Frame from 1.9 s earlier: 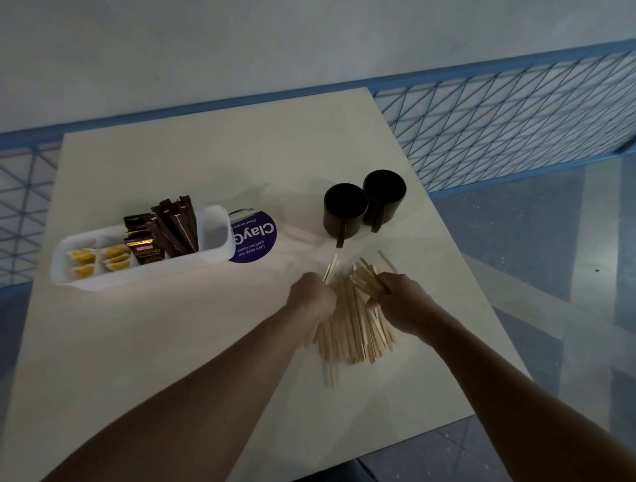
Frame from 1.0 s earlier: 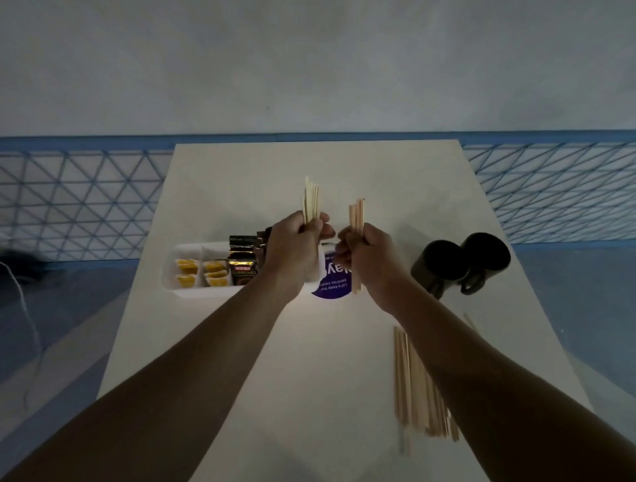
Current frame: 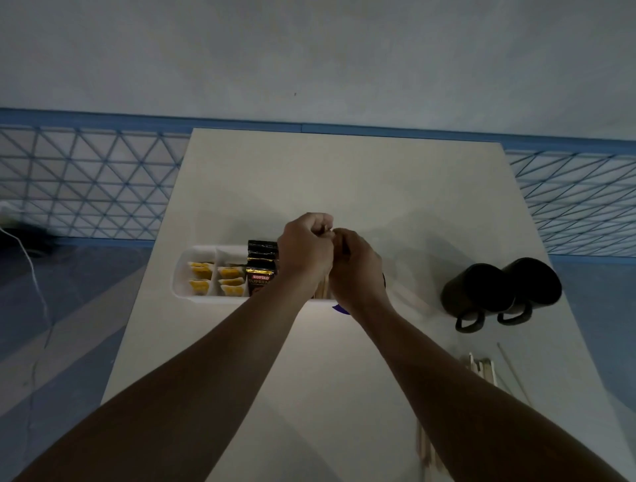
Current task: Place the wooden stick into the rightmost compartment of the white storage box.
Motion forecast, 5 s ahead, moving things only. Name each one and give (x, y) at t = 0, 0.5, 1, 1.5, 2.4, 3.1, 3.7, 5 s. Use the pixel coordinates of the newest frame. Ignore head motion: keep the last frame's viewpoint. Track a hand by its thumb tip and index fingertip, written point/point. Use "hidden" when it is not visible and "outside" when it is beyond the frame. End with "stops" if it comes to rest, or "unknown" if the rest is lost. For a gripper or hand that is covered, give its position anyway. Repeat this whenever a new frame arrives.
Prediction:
bundle of wooden stir sticks: (322, 283) (327, 264) (327, 264) (327, 264) (327, 264) (327, 264) (327, 264) hidden
bundle of wooden stir sticks: (330, 278) (334, 262) (334, 262) (334, 262) (334, 262) (334, 262) (334, 262) hidden
bundle of wooden stir sticks: hidden hidden hidden hidden hidden (436, 392) (423, 382) (343, 245)
bundle of wooden stir sticks: hidden hidden hidden hidden hidden (493, 413) (502, 413) (397, 278)
left hand: (329, 232)/(333, 219) (323, 218)/(330, 210) (413, 310)/(412, 314) (443, 389)/(433, 386) (488, 424)/(429, 364) (452, 399)/(447, 392) (430, 390)/(430, 384) (349, 235)/(359, 241)
right hand: (340, 252)/(327, 250) (362, 259)/(351, 237) (426, 336)/(415, 333) (530, 394)/(525, 377) (498, 399)/(496, 405) (489, 394)/(498, 414) (506, 402)/(494, 407) (404, 256)/(388, 251)

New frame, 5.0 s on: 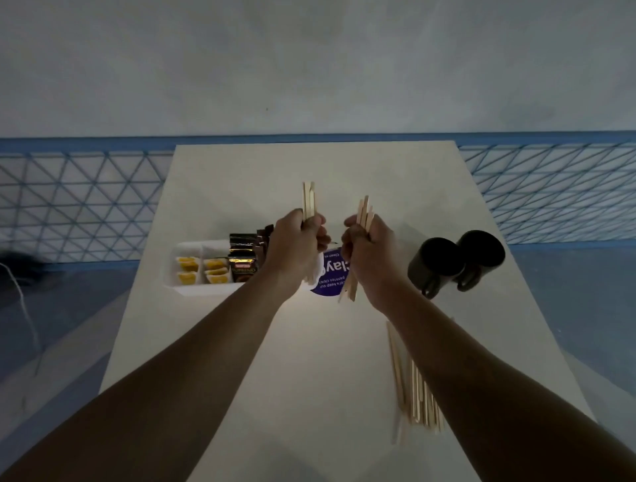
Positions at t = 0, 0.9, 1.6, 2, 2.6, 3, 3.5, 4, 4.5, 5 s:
bundle of wooden stir sticks: (310, 227) (301, 242) (298, 244) (298, 249) (298, 251) hidden hidden hidden hidden hidden
bundle of wooden stir sticks: (357, 248) (316, 232) (311, 245) (307, 247) (309, 247) hidden hidden hidden hidden hidden
left hand: (312, 215)/(322, 220) (299, 219)/(302, 213) (286, 211)/(282, 191) (296, 213)/(301, 204) (297, 203)/(295, 198) (331, 229)/(329, 228) (397, 319)/(385, 317) (420, 367)/(404, 353) (424, 364)/(400, 340) (420, 352)/(409, 344)
right hand: (361, 229)/(347, 226) (312, 232)/(304, 230) (323, 234)/(326, 208) (321, 226)/(309, 221) (323, 242)/(321, 222) (352, 254)/(350, 244) (441, 330)/(427, 335) (460, 358)/(458, 350) (433, 362)/(447, 359) (451, 362)/(448, 363)

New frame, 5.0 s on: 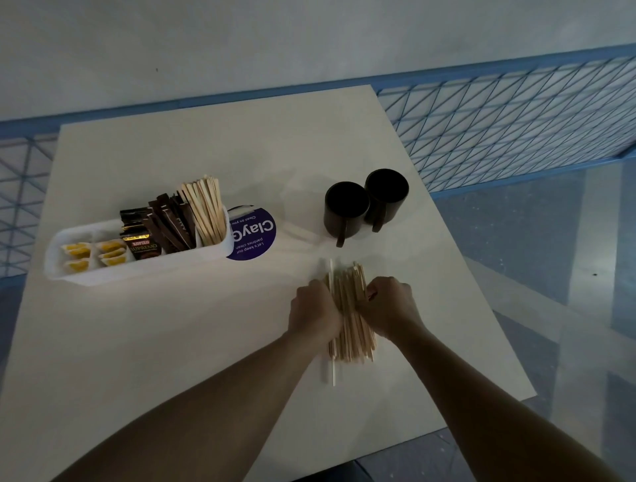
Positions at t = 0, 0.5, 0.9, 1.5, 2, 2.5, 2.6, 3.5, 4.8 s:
bundle of wooden stir sticks: (332, 308) (328, 304) (329, 306) (322, 300) (294, 286) (225, 217) (202, 196) (191, 202) (195, 214)
bundle of wooden stir sticks: (364, 306) (365, 304) (366, 304) (376, 301) (350, 289) (273, 234) (252, 219) (208, 199) (206, 213)
left hand: (337, 297)/(328, 292) (327, 303)/(328, 304) (330, 300)/(326, 297) (322, 304)/(322, 301) (302, 288)/(302, 293) (225, 213)/(241, 219) (201, 194)/(218, 198) (184, 188)/(190, 184) (189, 186)/(191, 179)
right hand: (367, 302)/(366, 303) (365, 298)/(367, 303) (370, 302)/(368, 307) (377, 294)/(368, 295) (349, 298)/(342, 301) (270, 235)/(257, 241) (253, 219)/(238, 223) (208, 206)/(194, 207) (210, 201)/(197, 186)

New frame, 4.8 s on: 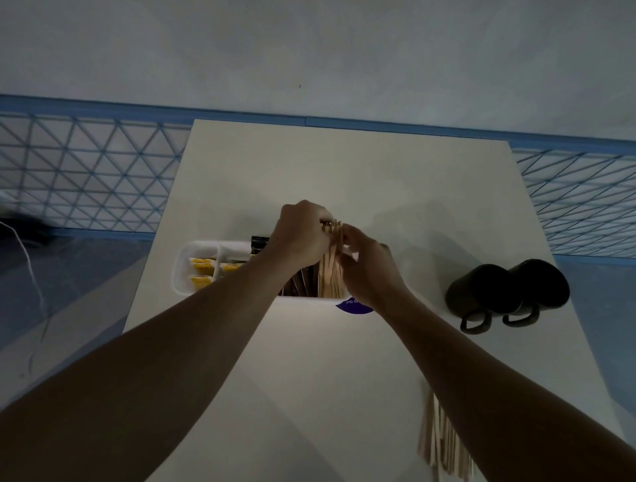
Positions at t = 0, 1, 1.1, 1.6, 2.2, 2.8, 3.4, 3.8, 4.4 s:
bundle of wooden stir sticks: hidden hidden hidden hidden (443, 403) (436, 397) (429, 386) (418, 376) (402, 355)
bundle of wooden stir sticks: hidden hidden hidden hidden (478, 414) (477, 412) (485, 410) (494, 409) (461, 381)
left hand: (333, 232)/(333, 223) (373, 263)/(365, 251) (385, 280)/(374, 263) (428, 381)/(413, 371) (474, 425)/(436, 387) (440, 400)/(434, 390) (434, 398)/(431, 392) (419, 387)/(415, 377) (408, 371)/(409, 369)
right hand: (346, 251)/(335, 231) (393, 292)/(397, 260) (397, 301)/(400, 273) (472, 375)/(461, 365) (475, 415)/(489, 405) (473, 401)/(486, 423) (482, 405)/(486, 411) (490, 403)/(487, 408) (458, 383)/(453, 389)

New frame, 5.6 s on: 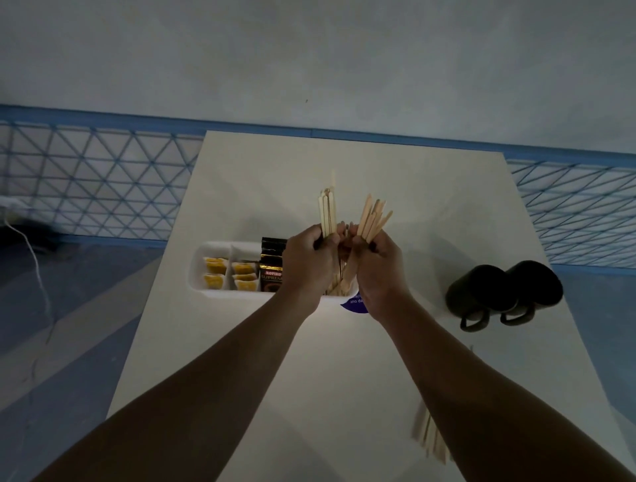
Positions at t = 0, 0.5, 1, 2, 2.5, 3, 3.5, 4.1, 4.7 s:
bundle of wooden stir sticks: (330, 234) (337, 256) (335, 258) (333, 258) hidden hidden hidden hidden hidden
bundle of wooden stir sticks: (362, 241) (352, 253) (348, 257) (348, 258) hidden hidden hidden hidden hidden
left hand: (334, 232)/(339, 229) (335, 236)/(333, 212) (329, 226)/(329, 201) (326, 235)/(331, 208) (318, 233)/(324, 212) (301, 232)/(303, 216) (302, 239)/(305, 231) (338, 228)/(336, 209) (339, 233)/(341, 214)
right hand: (358, 244)/(345, 233) (356, 258)/(349, 252) (371, 254)/(374, 221) (370, 226)/(354, 221) (368, 241)/(362, 209) (357, 239)/(353, 215) (345, 234)/(359, 202) (351, 240)/(360, 207) (373, 254)/(367, 246)

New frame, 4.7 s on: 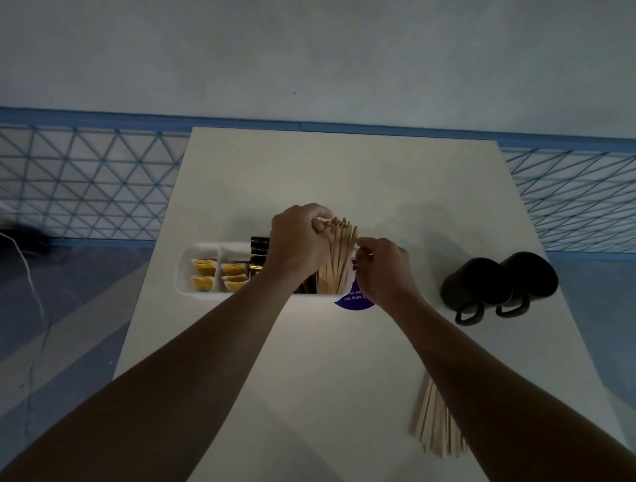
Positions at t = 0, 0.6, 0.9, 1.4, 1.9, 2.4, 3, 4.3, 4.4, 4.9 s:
bundle of wooden stir sticks: hidden (440, 412) (440, 412) (452, 405) (448, 402) (449, 400) (449, 387) (430, 383) (429, 376) (434, 381)
bundle of wooden stir sticks: hidden (465, 417) (465, 417) (482, 413) (487, 416) (489, 418) (490, 411) (512, 412) (518, 404) (490, 404)
left hand: (329, 230)/(330, 211) (399, 297)/(397, 295) (433, 366)/(425, 351) (457, 405)/(423, 366) (432, 385)/(419, 367) (433, 385)/(420, 367) (445, 394)/(421, 366) (422, 379)/(413, 369) (421, 375)/(410, 362) (432, 394)/(411, 365)
right hand: (365, 251)/(359, 242) (415, 319)/(410, 307) (475, 370)/(468, 357) (461, 390)/(477, 391) (475, 399)/(480, 414) (465, 390)/(483, 413) (470, 396)/(482, 402) (499, 396)/(490, 395) (500, 392)/(492, 388) (455, 392)/(475, 389)

